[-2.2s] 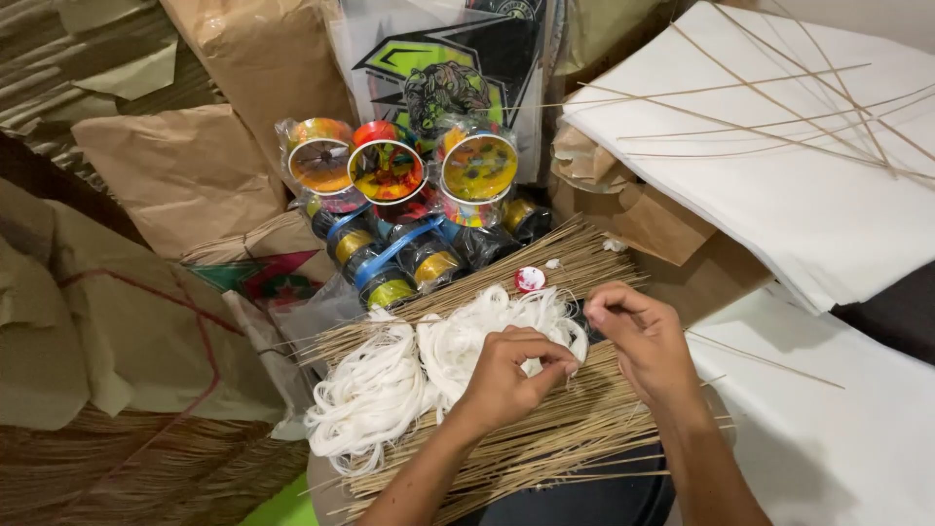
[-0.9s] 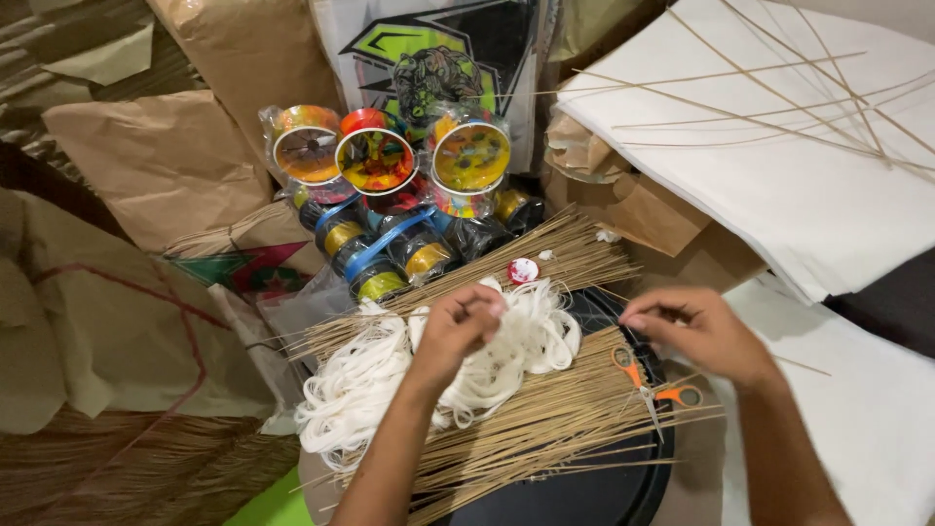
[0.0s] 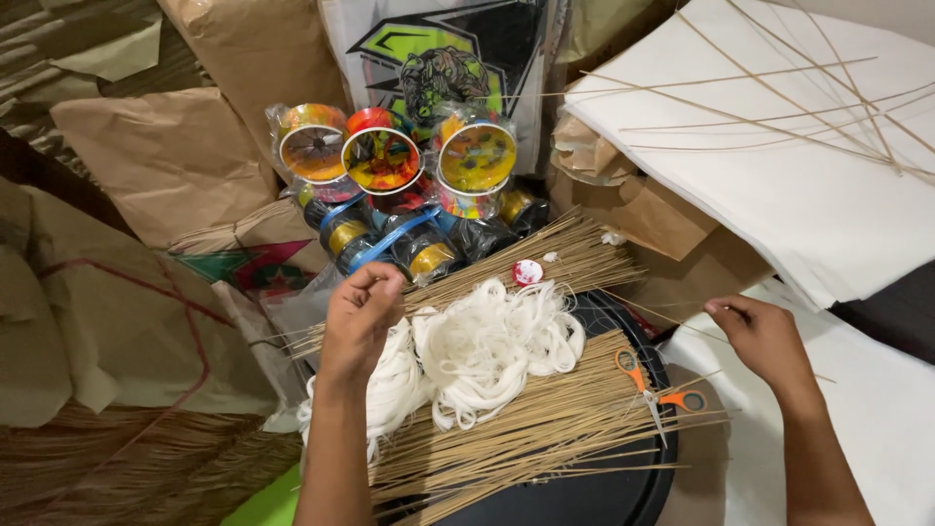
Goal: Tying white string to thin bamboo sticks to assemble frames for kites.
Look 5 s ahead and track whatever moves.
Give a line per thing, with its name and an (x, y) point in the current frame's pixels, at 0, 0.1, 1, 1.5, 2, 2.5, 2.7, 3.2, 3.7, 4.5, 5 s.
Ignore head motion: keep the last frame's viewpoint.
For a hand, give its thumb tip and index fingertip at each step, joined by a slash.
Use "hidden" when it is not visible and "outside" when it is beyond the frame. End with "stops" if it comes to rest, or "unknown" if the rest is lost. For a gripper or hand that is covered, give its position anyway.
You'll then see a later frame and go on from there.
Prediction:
thin white string: (555, 294) (557, 289) (587, 296) (547, 281) (585, 336) (576, 280) (557, 277) (539, 274) (604, 293) (548, 248) (535, 249)
left hand: (395, 282)/(400, 285) (377, 270)/(380, 274) (489, 313)/(495, 318) (358, 254)/(368, 255) (580, 330)/(586, 331) (429, 262)/(435, 261) (357, 250)/(372, 252) (357, 258)/(372, 258) (482, 283)/(491, 283) (374, 213)/(389, 215) (375, 222)/(388, 223)
right hand: (711, 307)/(706, 309) (724, 308)/(718, 307) (703, 280)/(683, 295) (716, 305)/(718, 321) (589, 363)/(570, 338) (731, 300)/(725, 306) (745, 298)/(749, 331) (718, 299)/(702, 287) (735, 342)/(723, 309) (706, 273)/(688, 271) (687, 269)/(670, 292)

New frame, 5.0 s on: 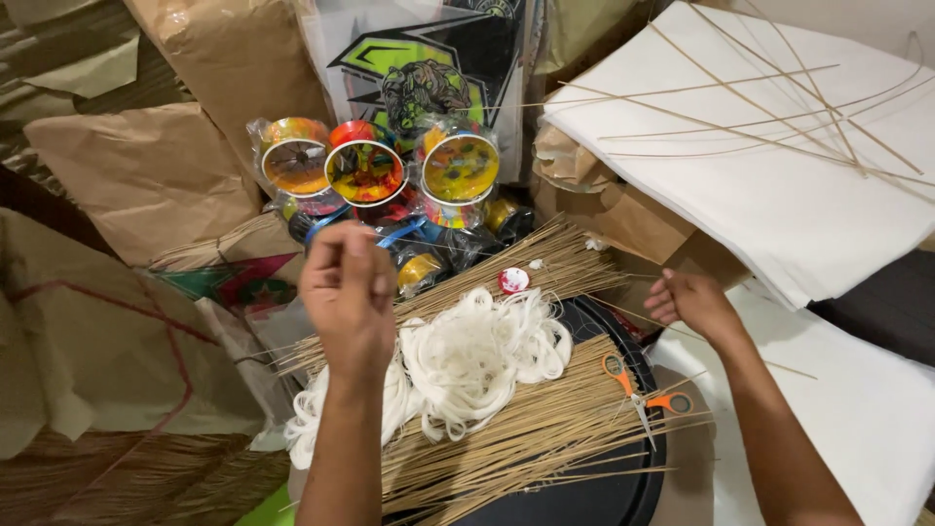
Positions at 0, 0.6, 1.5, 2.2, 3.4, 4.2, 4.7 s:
thin white string: (519, 256) (610, 312) (594, 290) (567, 258) (575, 288) (562, 300) (585, 285)
left hand: (354, 234)/(368, 236) (453, 245)/(463, 250) (590, 300)/(594, 297) (470, 235)/(476, 240) (504, 295)/(505, 293) (525, 315)/(524, 313) (482, 298)/(481, 297)
right hand: (668, 271)/(654, 294) (679, 292)/(665, 312) (604, 336)/(585, 260) (655, 282)/(657, 297) (644, 279)/(636, 279) (608, 297)/(597, 301) (671, 281)/(678, 288)

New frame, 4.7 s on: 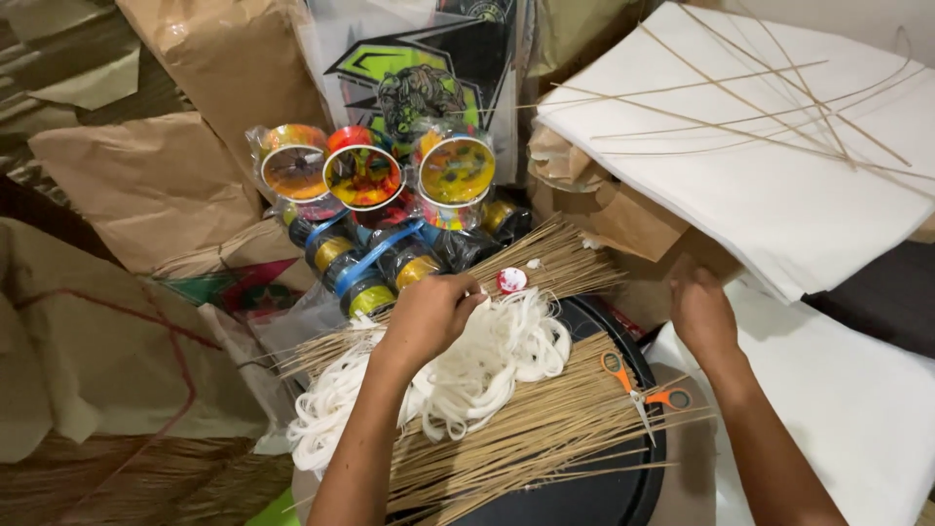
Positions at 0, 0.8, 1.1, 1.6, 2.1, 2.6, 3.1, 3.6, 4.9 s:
thin white string: (581, 285) (578, 286) (582, 293) (613, 293) (624, 295) (619, 295) (576, 321) (587, 303) (602, 304)
left hand: (479, 300)/(478, 299) (494, 309)/(493, 308) (514, 310)/(513, 307) (596, 313)/(601, 314) (572, 324)/(575, 330) (555, 314)/(556, 319) (568, 323)/(572, 327) (553, 315)/(557, 315) (603, 316)/(605, 311)
right hand: (668, 279)/(675, 286) (661, 277)/(656, 276) (645, 285)/(643, 283) (632, 280)/(625, 276) (670, 275)/(669, 274) (680, 288)/(681, 285) (584, 329)/(574, 320) (615, 302)/(610, 296) (606, 297)/(602, 292)

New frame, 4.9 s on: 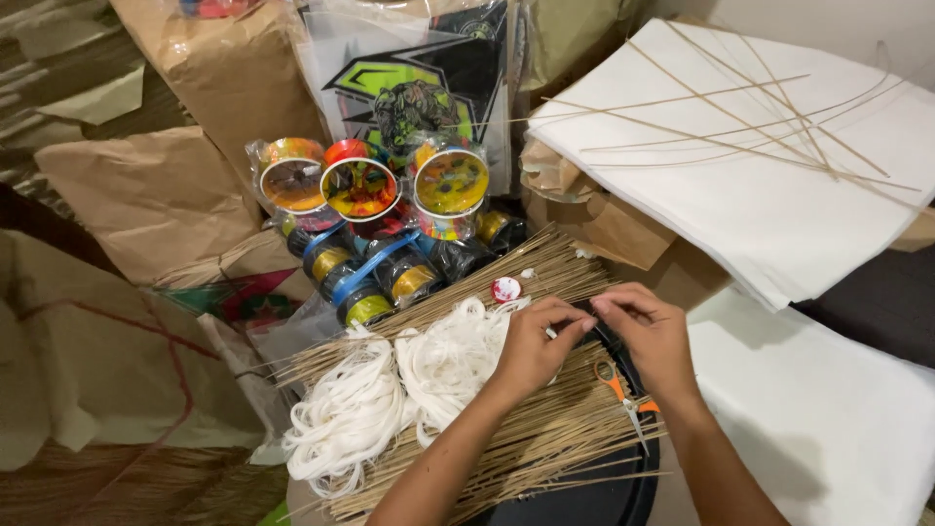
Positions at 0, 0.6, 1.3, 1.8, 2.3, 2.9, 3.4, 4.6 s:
thin white string: (592, 311) (658, 377) (649, 431) (730, 334) (684, 267) (569, 361) (588, 362) (588, 366)
crossed bamboo stick kite frame: hidden hidden (510, 456) (508, 354) (477, 279) (418, 364) (406, 372) (407, 390)
left hand: (593, 323)/(594, 319) outside/(569, 448) (527, 446)/(536, 440) (542, 314)/(536, 267) (519, 185)/(500, 155) (561, 385)/(566, 353) (529, 378)/(543, 357) (569, 372)/(578, 369)
right hand: (595, 305)/(591, 300) (661, 379)/(655, 378) (659, 433)/(648, 431) (733, 327)/(734, 330) (688, 270)/(688, 262) (576, 368)/(566, 360) (591, 362)/(586, 351) (592, 367)/(589, 362)

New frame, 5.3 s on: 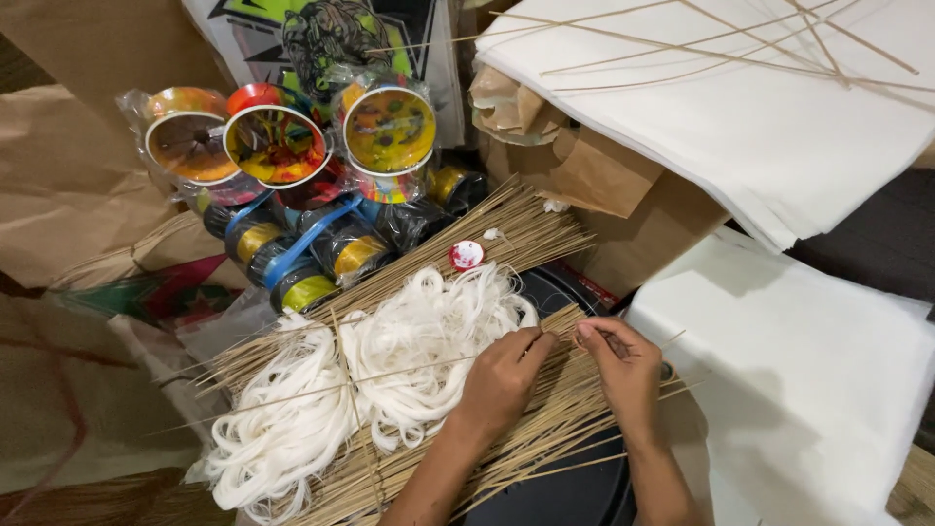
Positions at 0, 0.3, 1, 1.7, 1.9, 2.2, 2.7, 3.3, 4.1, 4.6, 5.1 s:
left hand: (537, 345)/(554, 336) (539, 344)/(556, 336) (545, 347)/(559, 337) (551, 350)/(561, 340) (553, 350)/(564, 339) (555, 349)/(565, 339) (559, 348)/(567, 336) (562, 347)/(567, 338) (557, 348)/(570, 338) (554, 347)/(573, 333) (543, 345)/(567, 337)
right hand: (582, 328)/(578, 325) (576, 339)/(571, 336) (581, 338)/(574, 332) (576, 343)/(573, 330) stops

